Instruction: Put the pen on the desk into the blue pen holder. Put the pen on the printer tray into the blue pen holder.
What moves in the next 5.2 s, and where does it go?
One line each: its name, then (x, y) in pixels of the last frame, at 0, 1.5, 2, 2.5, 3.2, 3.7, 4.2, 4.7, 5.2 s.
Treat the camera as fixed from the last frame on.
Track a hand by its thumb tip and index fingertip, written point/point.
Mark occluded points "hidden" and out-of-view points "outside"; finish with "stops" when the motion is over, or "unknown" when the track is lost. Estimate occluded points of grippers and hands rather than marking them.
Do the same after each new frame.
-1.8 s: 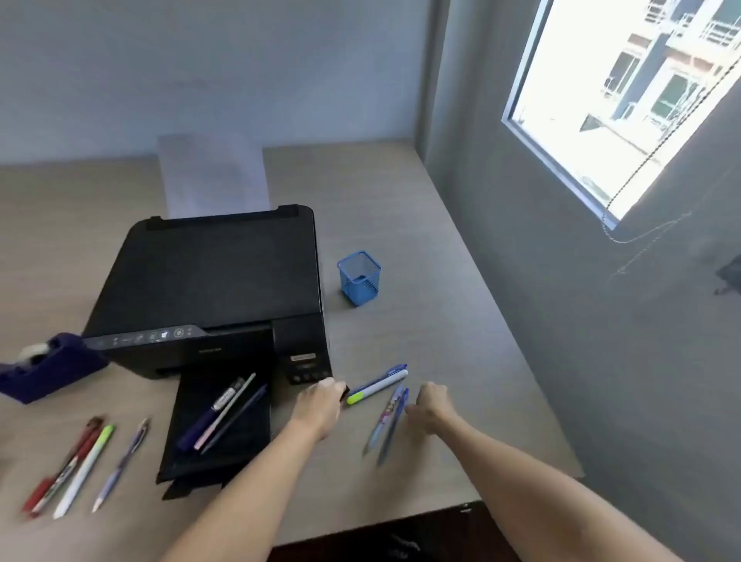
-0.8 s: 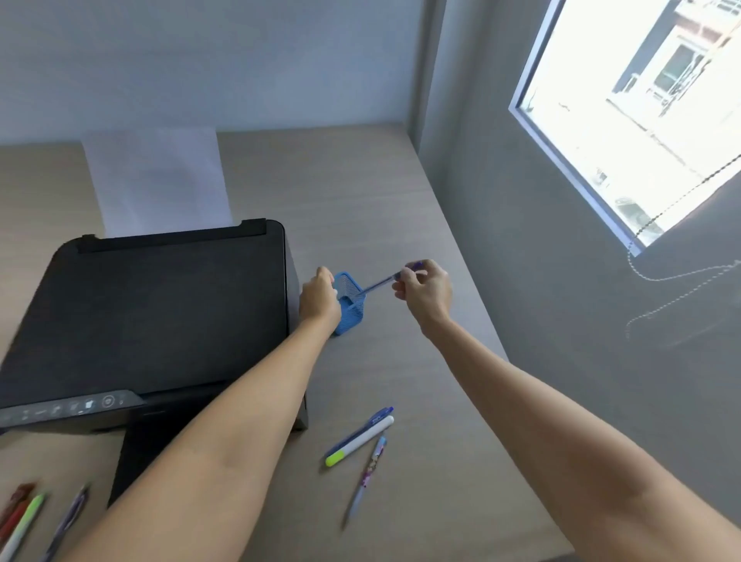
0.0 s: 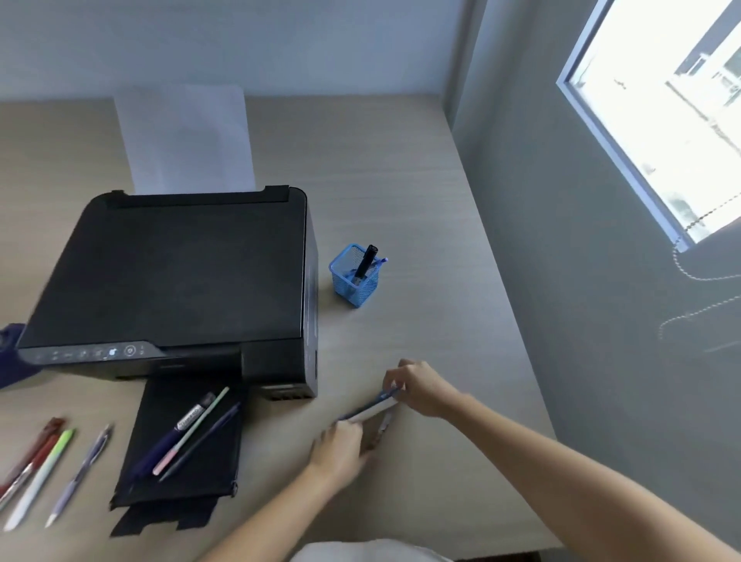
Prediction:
white highlighter with yellow-green cap: (373, 410) (384, 261) (366, 273) hidden hidden hidden hidden hidden hidden
blue pen and patterned pen pair: (370, 419) (333, 240) (346, 250) hidden hidden hidden hidden hidden hidden
dark blue marker and pastel pen pair: (181, 435) (181, 435) (181, 435) (181, 435) (188, 428) (202, 425) (128, 440) (295, 256) (328, 265)
slim blue pen: (200, 442) (200, 442) (200, 442) (200, 442) (200, 442) (200, 442) (184, 398) (382, 259) (374, 258)
left hand: (371, 451)/(359, 434) (346, 240)/(345, 251) (345, 253)/(333, 239) (200, 279)/(201, 265) (147, 464)/(152, 440) (169, 451)/(161, 437) (91, 485)/(85, 499) (275, 279)/(272, 276) (334, 265)/(335, 259)
right hand: (398, 394)/(388, 392) (413, 255)/(405, 256) (401, 265)/(382, 254) (291, 253)/(275, 250) (219, 442)/(203, 425) (251, 446)/(237, 429) (218, 399)/(219, 400) (409, 261)/(399, 257) (397, 255)/(380, 251)

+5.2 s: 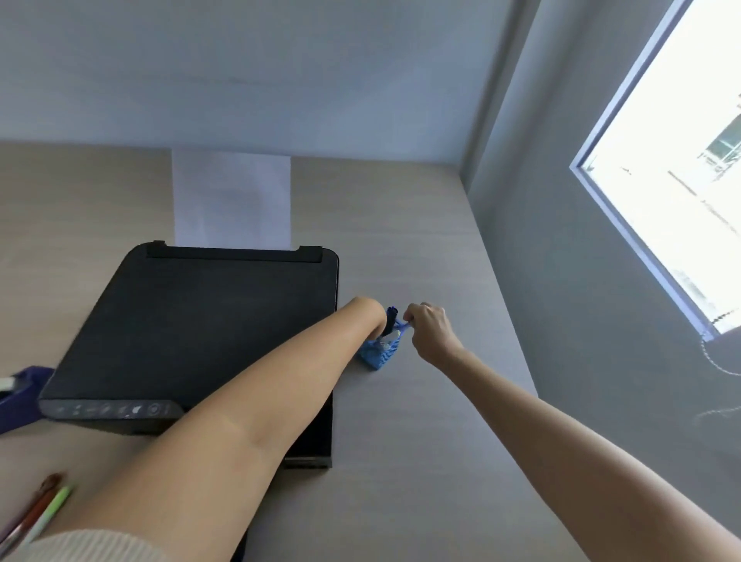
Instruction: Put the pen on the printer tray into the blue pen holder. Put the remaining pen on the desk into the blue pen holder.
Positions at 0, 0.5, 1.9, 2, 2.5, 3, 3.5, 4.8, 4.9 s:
slim blue pen: (404, 326) (390, 317) hidden hidden hidden hidden hidden hidden hidden
red pen and red marker pair: (30, 512) (30, 512) (37, 506) (33, 506) outside outside (216, 289) (377, 313) (375, 304)
green-capped highlighter and pale pen pair: (51, 532) (51, 532) (51, 532) (59, 549) (45, 551) outside (320, 286) (398, 331) (397, 333)
left hand: (366, 332)/(365, 324) (358, 306)/(353, 286) outside outside outside outside (233, 300)/(245, 292) (384, 284)/(390, 307) (389, 292)/(386, 304)
right hand: (428, 326)/(410, 320) (405, 300)/(403, 288) (88, 521)/(99, 506) (97, 515)/(113, 486) (37, 515)/(52, 524) outside (326, 257)/(313, 243) (417, 312)/(402, 308) (413, 315)/(399, 303)

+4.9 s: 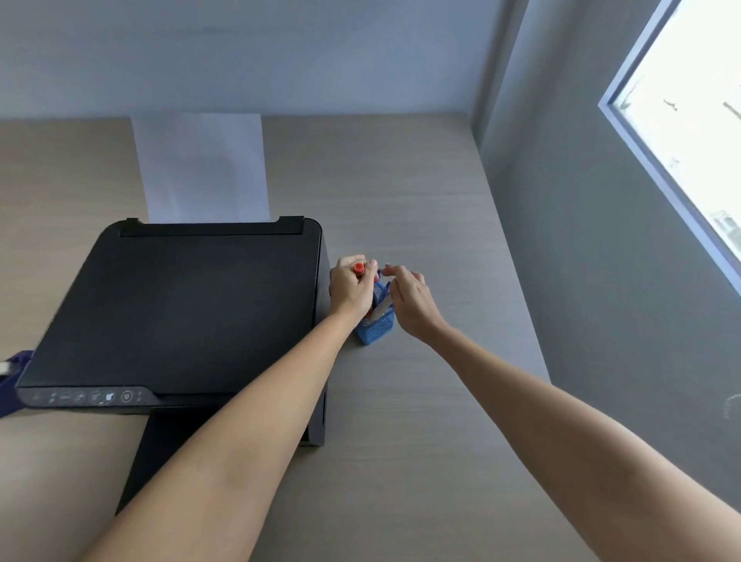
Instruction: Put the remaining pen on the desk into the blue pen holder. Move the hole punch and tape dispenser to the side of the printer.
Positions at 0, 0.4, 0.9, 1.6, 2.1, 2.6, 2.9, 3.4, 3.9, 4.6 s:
red pen and red marker pair: (361, 275) (373, 299) (369, 285) stops
red hole punch: outside outside outside outside outside outside outside outside (393, 388) (366, 347)
blue tape dispenser: (12, 382) (12, 382) (12, 382) (12, 382) (12, 382) (5, 393) outside (24, 231) (458, 271) (422, 329)
left hand: (373, 261)/(372, 274) (364, 273)/(342, 268) (345, 244)/(358, 269) (128, 207)/(174, 214) outside outside outside outside (380, 380)/(385, 375) (351, 343)/(352, 337)
right hand: (400, 284)/(386, 272) (406, 277)/(403, 274) (402, 277)/(376, 290) (245, 210)/(241, 248) outside (6, 406)/(16, 372) outside (43, 249)/(52, 227) (454, 286)/(483, 280) (420, 336)/(442, 332)

